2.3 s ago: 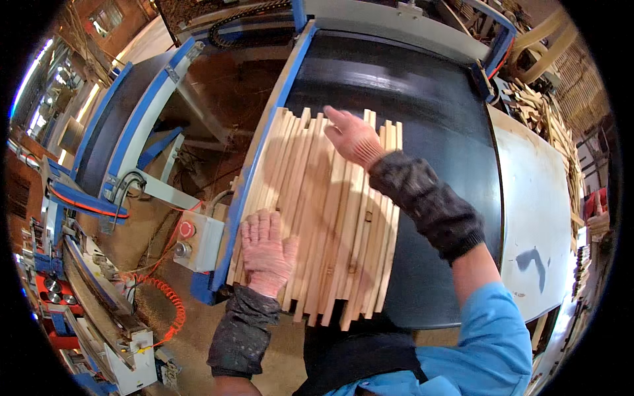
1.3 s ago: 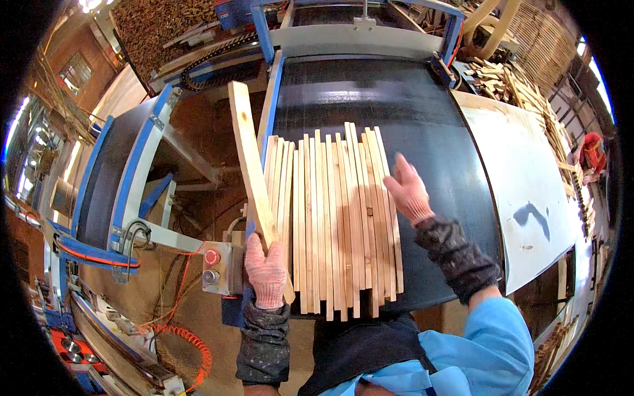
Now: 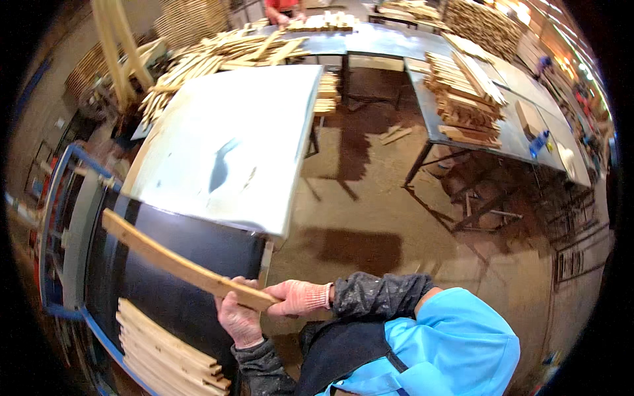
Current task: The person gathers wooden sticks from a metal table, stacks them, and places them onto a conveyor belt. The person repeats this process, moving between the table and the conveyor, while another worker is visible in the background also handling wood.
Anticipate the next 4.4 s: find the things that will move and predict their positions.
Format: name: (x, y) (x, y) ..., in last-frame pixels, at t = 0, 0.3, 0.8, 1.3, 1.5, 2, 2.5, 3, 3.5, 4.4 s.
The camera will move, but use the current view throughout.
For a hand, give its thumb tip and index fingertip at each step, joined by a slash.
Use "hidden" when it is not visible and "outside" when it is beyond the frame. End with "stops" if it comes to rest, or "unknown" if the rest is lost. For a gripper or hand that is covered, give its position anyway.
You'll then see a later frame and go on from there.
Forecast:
curved wooden stick: (183, 267) (321, 168) (371, 123) (373, 94) (372, 80) (345, 76) (295, 117) (292, 123) (300, 96) hidden
left hand: (227, 304)/(223, 289) (345, 196)/(339, 189) (381, 142)/(380, 144) (374, 99)/(375, 103) (376, 88)/(377, 92) (352, 85)/(347, 88) (307, 110)/(305, 120) (303, 115)/(305, 123) (327, 98)/(329, 103) (363, 57)/(364, 61)
right hand: (263, 324)/(255, 313) (363, 238)/(364, 216) (388, 168)/(395, 157) (399, 110)/(398, 117) (395, 103)/(395, 108) (377, 89)/(376, 88) (380, 85)/(384, 90) (367, 77)/(371, 82) (369, 65)/(372, 70) (377, 48)/(379, 49)

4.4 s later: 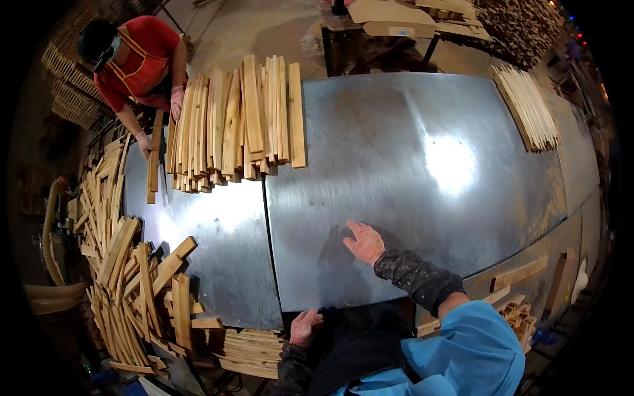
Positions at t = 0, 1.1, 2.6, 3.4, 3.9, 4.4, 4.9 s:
bundle of wooden sticks: (266, 114) (263, 112) (328, 174) (344, 238) (340, 254) (337, 258) (329, 262)
wide wooden slat: (254, 107) (254, 107) (324, 169) (338, 230) (341, 261) (336, 278) (326, 286)
left hand: (314, 310)/(317, 311) (244, 188)/(234, 186) (322, 247)/(303, 233) (319, 295)/(304, 278) (312, 309)/(316, 296) (316, 312)/(322, 304) (311, 314)/(318, 313)
right hand: (346, 241)/(351, 223) (296, 155)/(306, 138) (364, 235)/(380, 215) (335, 284)/(353, 266) (338, 305)/(357, 287) (334, 308)/(342, 295) (316, 318)/(323, 304)

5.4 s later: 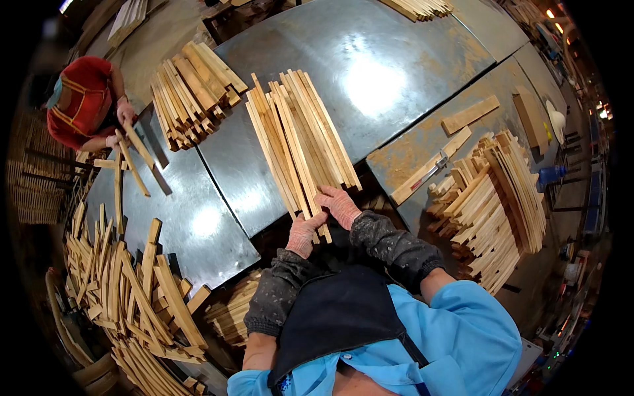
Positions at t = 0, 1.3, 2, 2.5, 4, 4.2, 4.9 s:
narrow wooden stick: hidden (295, 169) (278, 177) (247, 188) (281, 347) (283, 345) (274, 355)
wide wooden slat: (307, 158) (320, 162) (324, 165) (300, 168) (267, 192) (267, 192) (260, 198)
left hand: (323, 215)/(321, 211) (333, 218)/(330, 212) (318, 228)/(311, 225) (300, 226)/(290, 236) (284, 334)/(281, 345) (282, 335)/(284, 343) (279, 330)/(275, 329)
right hand: (317, 196)/(318, 189) (333, 189)/(321, 193) (339, 190)/(337, 191) (321, 187)/(319, 184) (339, 275)/(332, 260) (341, 273)/(334, 260) (289, 249)/(293, 250)

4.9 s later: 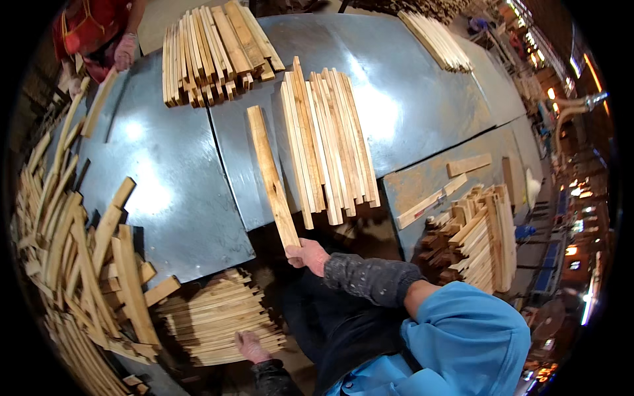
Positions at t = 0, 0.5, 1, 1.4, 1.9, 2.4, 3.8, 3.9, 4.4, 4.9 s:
wide wooden slat: (272, 183) (308, 219) (480, 229) (492, 239) (493, 234) (502, 234) hidden hidden hidden hidden
pair of curved wooden slats: hidden hidden hidden hidden (304, 140) (304, 140) (294, 145) (299, 151) (299, 157) (290, 173)
left hand: (245, 331)/(237, 329) (294, 206)/(299, 206) (414, 234)/(406, 217) (341, 235)/(336, 229) (295, 217)/(283, 212) (308, 212)/(294, 206) (286, 196)/(275, 182) (294, 191)/(283, 177) (297, 170)/(300, 175) (300, 192)/(290, 191)
right hand: (287, 248)/(288, 249) (360, 277)/(359, 267) (469, 247)/(467, 238) (492, 263)/(495, 256) (494, 259)/(504, 250) (330, 231)/(332, 216) (309, 211)/(307, 201) (319, 219)/(315, 208) (328, 245)/(329, 219) (357, 199)/(364, 190)

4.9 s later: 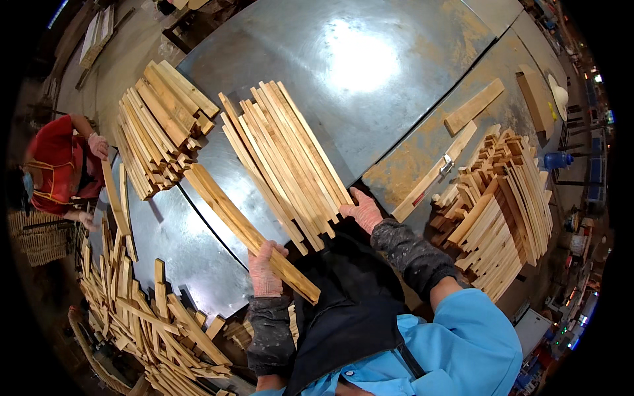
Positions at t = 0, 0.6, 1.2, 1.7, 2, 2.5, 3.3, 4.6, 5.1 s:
pair of curved wooden slats: (250, 236) (299, 188) (282, 205) (260, 248) (270, 274) (277, 295) (253, 326) (293, 354) (283, 358)
pale curved wooden slat: (317, 144) (326, 139) (282, 179) (416, 167) (503, 213) (508, 197) (504, 184) hidden hidden
left hand: (269, 242)/(264, 240) (313, 200)/(300, 195) (301, 217)/(309, 200) (283, 251)/(282, 237) (283, 270)/(279, 258) (282, 287)/(282, 278) (266, 310)/(255, 303) (311, 335)/(306, 332) (299, 340)/(298, 340)
right hand: (342, 208)/(352, 189) (347, 211)/(358, 185) (337, 252)/(341, 217) (448, 253)/(450, 231) (506, 265)/(513, 253) (521, 245)/(530, 240) (528, 229)/(536, 225) (356, 266)/(345, 247) (352, 230)/(349, 210)

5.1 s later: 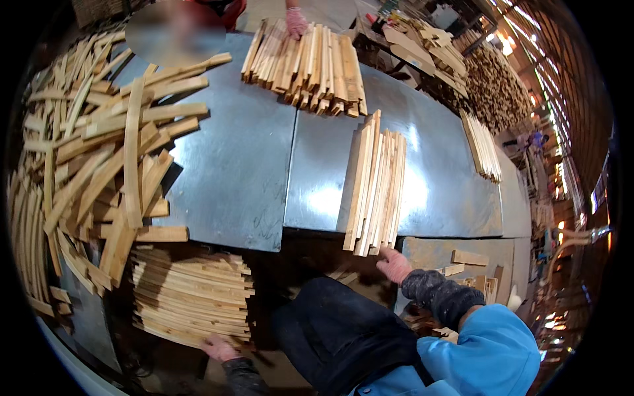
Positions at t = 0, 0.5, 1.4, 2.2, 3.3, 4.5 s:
bundle of wooden sticks: (376, 186) (375, 187) (288, 277) hidden hidden hidden
pair of curved wooden slats: (188, 335) (231, 320) hidden hidden hidden hidden
left hand: (212, 331)/(204, 330) (349, 208)/(329, 192) (320, 324)/(260, 314) unknown
right hand: (379, 264)/(382, 251) (390, 198)/(391, 203) (328, 257)/(315, 250) outside unknown

